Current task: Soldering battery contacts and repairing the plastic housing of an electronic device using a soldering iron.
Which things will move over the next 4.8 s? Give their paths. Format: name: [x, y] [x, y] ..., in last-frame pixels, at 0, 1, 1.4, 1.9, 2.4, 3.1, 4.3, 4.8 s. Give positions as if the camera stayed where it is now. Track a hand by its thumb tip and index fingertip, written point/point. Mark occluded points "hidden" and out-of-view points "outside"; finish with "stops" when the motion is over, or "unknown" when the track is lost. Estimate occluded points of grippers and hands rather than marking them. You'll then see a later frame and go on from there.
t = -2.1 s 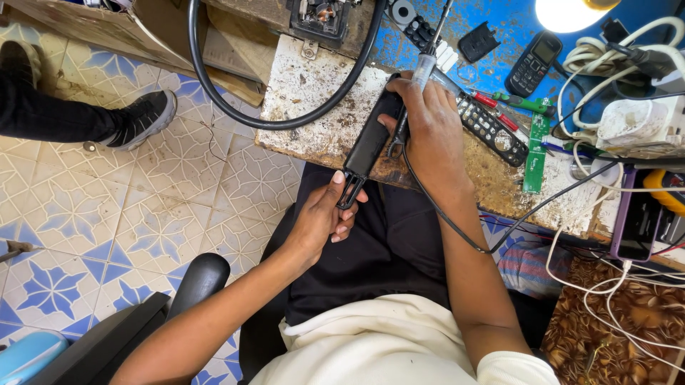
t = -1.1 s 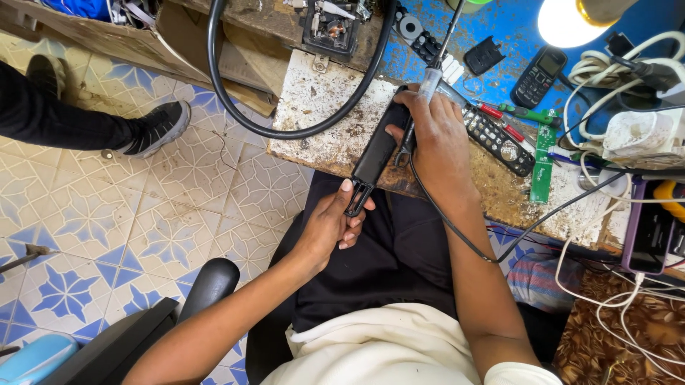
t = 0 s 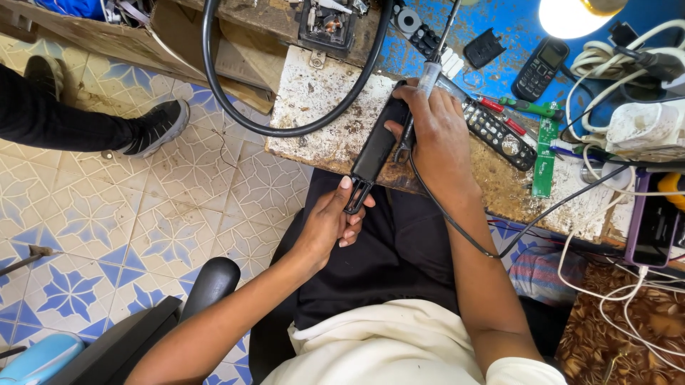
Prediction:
black plastic remote back cover: [376, 148] [375, 149] [376, 152] [379, 150] [379, 155] [386, 161] [385, 151] [386, 142]
soldering iron: [427, 81] [431, 83] [439, 87] [444, 91] [441, 119] [425, 162] [437, 153] [427, 145]
left hand: [346, 181]/[373, 203] [341, 180]/[378, 192] [349, 188]/[381, 197] [349, 190]/[380, 198] [362, 202]/[373, 199] [357, 200]/[369, 196] [338, 184]/[356, 191] [343, 185]/[358, 190]
right hand: [382, 123]/[397, 94] [382, 126]/[399, 97] [393, 126]/[404, 100] [397, 127]/[408, 103] [396, 139]/[396, 129] [391, 164]/[386, 162] [399, 161]/[398, 151] [394, 157]/[393, 143]

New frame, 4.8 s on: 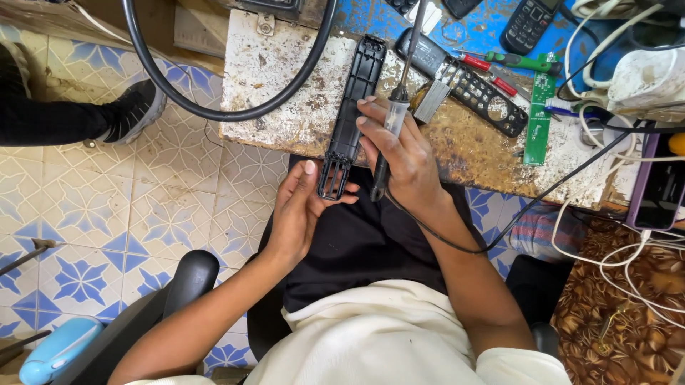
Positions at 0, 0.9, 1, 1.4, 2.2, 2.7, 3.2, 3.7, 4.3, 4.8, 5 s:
black plastic remote back cover: [352, 117] [358, 98] [359, 96] [362, 91] [359, 85] [364, 84] [364, 83] [363, 84] stops
soldering iron: [395, 119] [394, 79] [394, 74] [421, 83] [473, 106] [487, 115] [487, 114] [516, 131] [493, 133] [479, 129] [474, 123]
left hand: [310, 168]/[329, 171] [345, 200]/[341, 138] [347, 194]/[343, 135] [351, 187]/[347, 130] [360, 183]/[362, 122] [354, 153]/[360, 121] [355, 154]/[360, 121] [353, 154]/[359, 121] [355, 184]/[360, 123] stops
right hand: [360, 135]/[355, 119] [363, 115]/[360, 88] [363, 113]/[360, 85] [373, 118]/[384, 93] [457, 170]/[479, 96] [483, 185]/[496, 111] [491, 185]/[492, 107] [545, 131]/[523, 125] [523, 127]/[507, 128] [505, 119]/[494, 120] [499, 111]/[488, 114]

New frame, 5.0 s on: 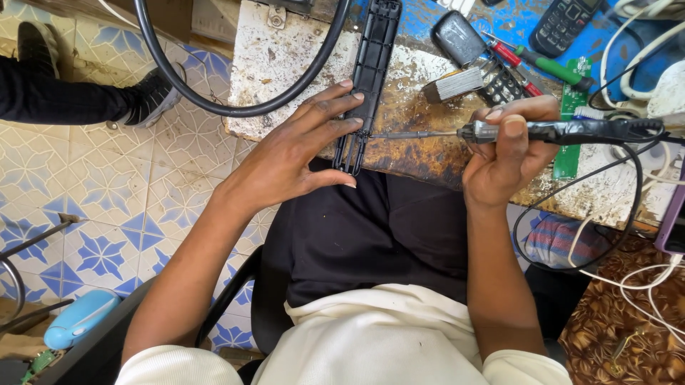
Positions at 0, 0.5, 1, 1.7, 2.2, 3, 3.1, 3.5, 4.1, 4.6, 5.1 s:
soldering iron: [489, 132] [482, 129] [475, 125] [470, 124] [470, 124] [472, 126] [474, 127] [473, 130] stops
right hand: [517, 121]/[505, 122] [508, 115]/[493, 116] [497, 111]/[488, 115] [493, 111]/[486, 115] [493, 110]/[485, 116] [495, 112]/[486, 116] [499, 113]/[488, 116] [497, 115]/[485, 119] [501, 116]/[487, 120] [499, 119]/[488, 123] [493, 117]/[483, 122]

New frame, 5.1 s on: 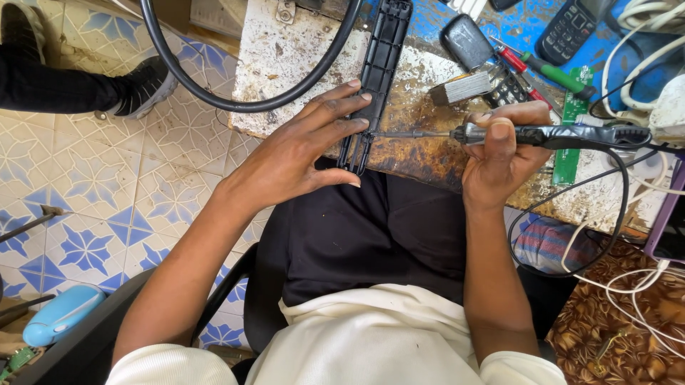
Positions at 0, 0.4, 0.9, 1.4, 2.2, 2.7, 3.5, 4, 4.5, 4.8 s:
right hand: [505, 122]/[492, 126] [508, 121]/[500, 127] [506, 122]/[501, 130] [510, 120]/[498, 125] [508, 119]/[501, 128] [511, 119]/[500, 127] [518, 119]/[508, 126] [511, 120]/[498, 124] stops

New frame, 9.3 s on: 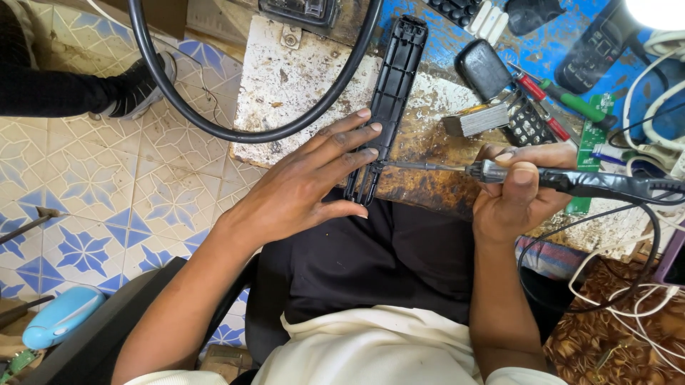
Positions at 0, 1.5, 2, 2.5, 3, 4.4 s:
right hand: [528, 170]/[516, 168] [534, 168]/[519, 168] [531, 168]/[514, 167] [531, 170]/[519, 167] [527, 169]/[515, 165] [526, 184]/[509, 167]

